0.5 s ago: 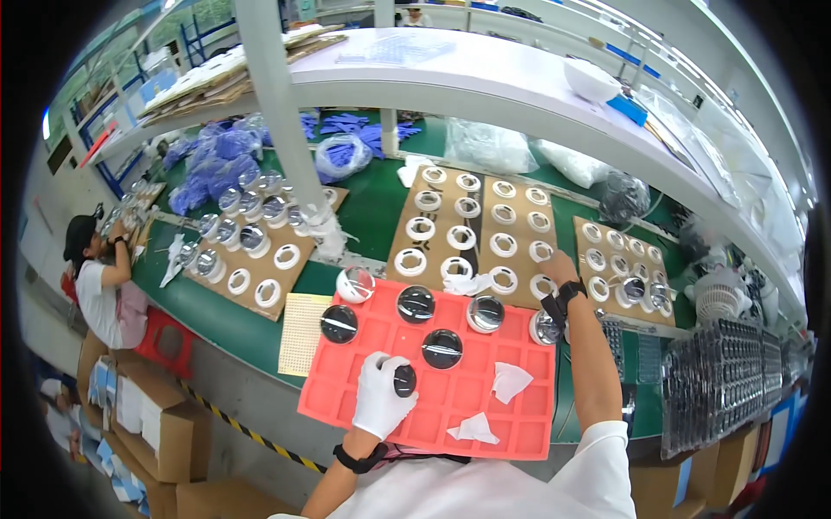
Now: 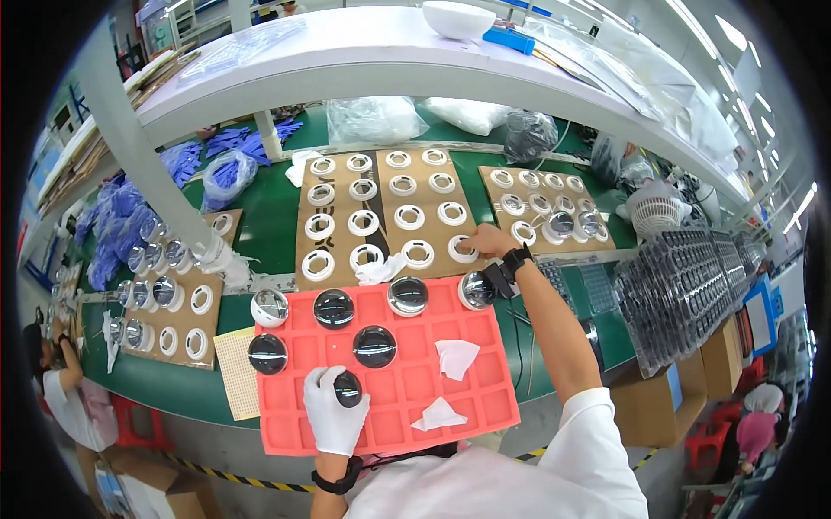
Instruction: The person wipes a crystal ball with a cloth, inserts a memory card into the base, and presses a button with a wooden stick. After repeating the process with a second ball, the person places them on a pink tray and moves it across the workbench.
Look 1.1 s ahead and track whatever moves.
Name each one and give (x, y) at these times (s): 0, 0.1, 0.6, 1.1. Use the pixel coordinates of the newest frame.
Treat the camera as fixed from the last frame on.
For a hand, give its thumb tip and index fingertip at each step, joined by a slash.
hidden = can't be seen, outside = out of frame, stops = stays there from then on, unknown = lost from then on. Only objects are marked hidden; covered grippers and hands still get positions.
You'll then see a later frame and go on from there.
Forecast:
left hand: (362, 401)/(340, 372) (359, 401)/(336, 374) (362, 407)/(336, 384) (372, 407)/(315, 382)
right hand: (463, 246)/(473, 250) (460, 243)/(469, 247) (470, 227)/(471, 229) (483, 217)/(481, 220)

